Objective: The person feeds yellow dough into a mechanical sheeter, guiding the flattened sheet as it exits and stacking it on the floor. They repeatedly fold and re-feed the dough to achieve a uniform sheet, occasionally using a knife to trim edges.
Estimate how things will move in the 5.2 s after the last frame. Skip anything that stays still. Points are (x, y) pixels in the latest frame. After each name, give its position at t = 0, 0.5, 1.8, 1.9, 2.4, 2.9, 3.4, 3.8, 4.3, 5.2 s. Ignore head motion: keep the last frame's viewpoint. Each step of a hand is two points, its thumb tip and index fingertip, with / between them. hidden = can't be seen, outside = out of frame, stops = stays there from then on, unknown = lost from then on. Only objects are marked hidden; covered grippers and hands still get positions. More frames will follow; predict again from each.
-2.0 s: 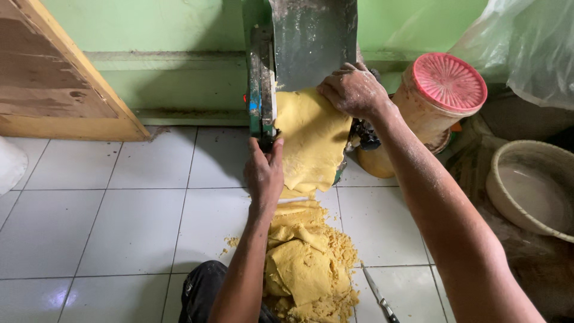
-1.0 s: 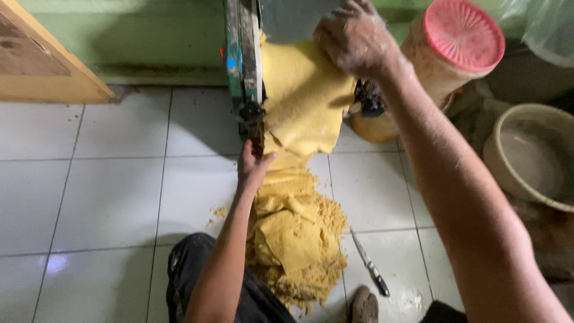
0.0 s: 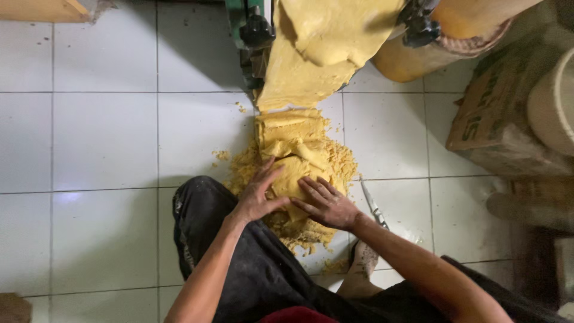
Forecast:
yellow dough sheet: (318, 47) (318, 47) (318, 47) (318, 47) (318, 47) (307, 60) (324, 52) (328, 38) (361, 48) (361, 48)
rough yellow dough piece: (294, 184) (312, 147) outside outside outside hidden hidden hidden hidden hidden
rough yellow dough piece: hidden (290, 199) (307, 186) (306, 193) (304, 196) (356, 3) (374, 5) outside outside outside
left hand: (287, 201)/(282, 167) (301, 173)/(305, 159) (318, 175)/(321, 172) (318, 194)/(315, 190) (291, 165)/(284, 148) outside outside outside outside outside
right hand: (310, 216)/(295, 199) (327, 130)/(319, 129) (327, 152)/(315, 156) (323, 165)/(308, 166) (312, 185)/(300, 172) (327, 38)/outside outside outside outside outside

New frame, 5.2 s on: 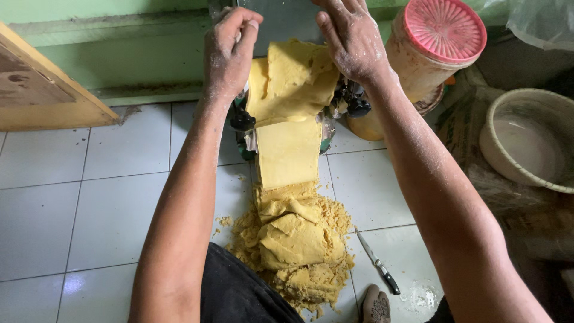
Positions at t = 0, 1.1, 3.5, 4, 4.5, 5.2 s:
black-handled knife: (378, 263) (378, 263) (317, 157) (330, 154) (314, 144) (318, 195)
right hand: (322, 13)/outside (320, 15)/outside (334, 156)/(328, 161) (349, 151)/(339, 152) (345, 132)/(326, 136) (324, 192)/(314, 190)

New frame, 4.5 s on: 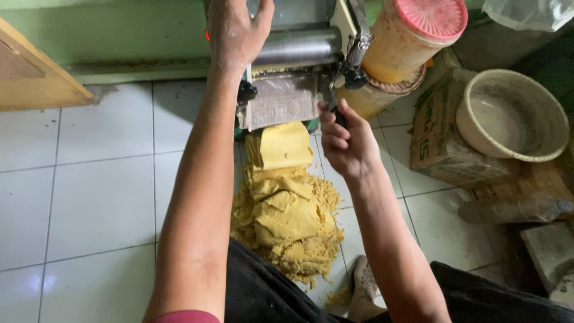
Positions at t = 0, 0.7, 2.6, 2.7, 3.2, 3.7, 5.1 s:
black-handled knife: (334, 106) (328, 161) (370, 171) (361, 175) (352, 159) (350, 169) (294, 110)
right hand: (348, 105)/(330, 110) (327, 166)/(316, 164) (366, 183)/(371, 178) (363, 186)/(365, 180) (351, 166)/(350, 161) (351, 173)/(350, 169) (279, 143)/(285, 116)

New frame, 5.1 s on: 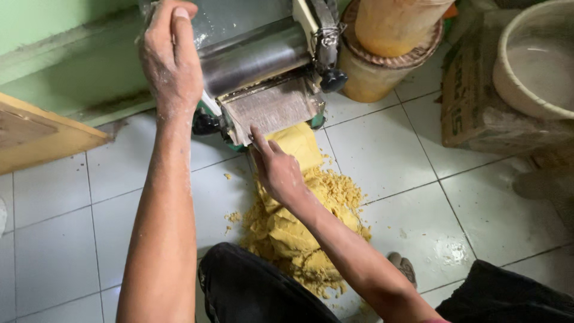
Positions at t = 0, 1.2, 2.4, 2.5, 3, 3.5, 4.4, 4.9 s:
black-handled knife: (248, 136) (260, 144) (334, 134) (325, 132) (292, 100) (275, 100) (280, 90) (282, 85)
left hand: (180, 18)/(194, 19) (175, 25)/(190, 25) (258, 118)/(254, 94) (265, 132)/(259, 113) (226, 120)/(228, 105) (214, 104)/(222, 89) (238, 109)/(227, 101) (224, 111)/(234, 98)
right hand: (259, 161)/(259, 131) (270, 155)/(267, 139) (349, 156)/(350, 149) (338, 150)/(342, 136) (302, 107)/(306, 97) (292, 107)/(296, 100) (268, 145)/(265, 125) (291, 97)/(295, 93)

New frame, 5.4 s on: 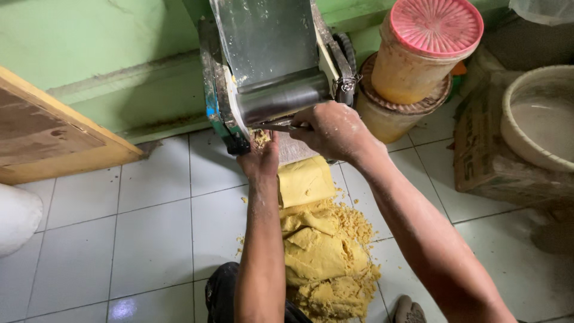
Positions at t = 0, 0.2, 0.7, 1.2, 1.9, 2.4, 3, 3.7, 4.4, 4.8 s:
black-handled knife: (285, 127) (295, 133) (307, 142) (320, 150) (277, 121) (223, 108) hidden hidden (430, 262) (452, 263)
left hand: (239, 135)/(248, 121) (238, 131)/(246, 119) (247, 137)/(251, 123) (261, 153)/(268, 145) (313, 258)/(312, 250) (298, 267)/(299, 262) (286, 262)/(289, 255) (278, 264)/(282, 257) (218, 142)/(258, 137) (242, 144)/(236, 144)
right hand: (293, 134)/(295, 128) (298, 140)/(295, 129) (304, 153)/(301, 143) (315, 160)/(317, 150) (288, 130)/(291, 121) (255, 106)/(268, 89) (226, 77)/(233, 77) (299, 73)/(311, 70) (427, 258)/(434, 267) (388, 209)/(396, 203)

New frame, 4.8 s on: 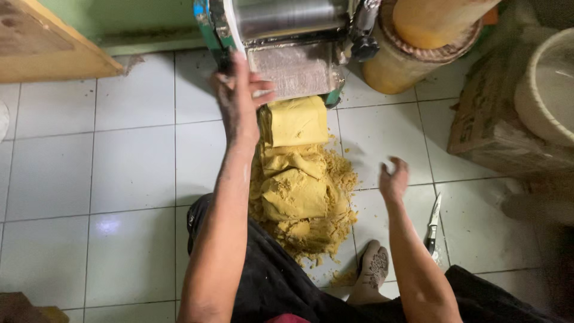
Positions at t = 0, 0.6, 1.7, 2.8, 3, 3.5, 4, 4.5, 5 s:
yellow dough sheet: (296, 122) (288, 134) (306, 87) (291, 24) (291, 24) (278, 18) (264, 2) (257, 0) (232, 61)
left hand: (241, 61)/(233, 63) (224, 55)/(231, 68) (287, 58)/(282, 30) (236, 119)/(230, 105) (238, 137)/(231, 121) (272, 146)/(253, 128) (279, 134)/(266, 113) (290, 136)/(285, 136) (287, 144)/(292, 142)
right hand: (382, 164)/(392, 158) (294, 114)/(300, 89) (331, 55)/(334, 30) (419, 118)/(415, 125) (374, 177)/(381, 167) (328, 145)/(343, 127) (299, 126)/(315, 108) (310, 129)/(315, 113) (322, 147)/(319, 140)

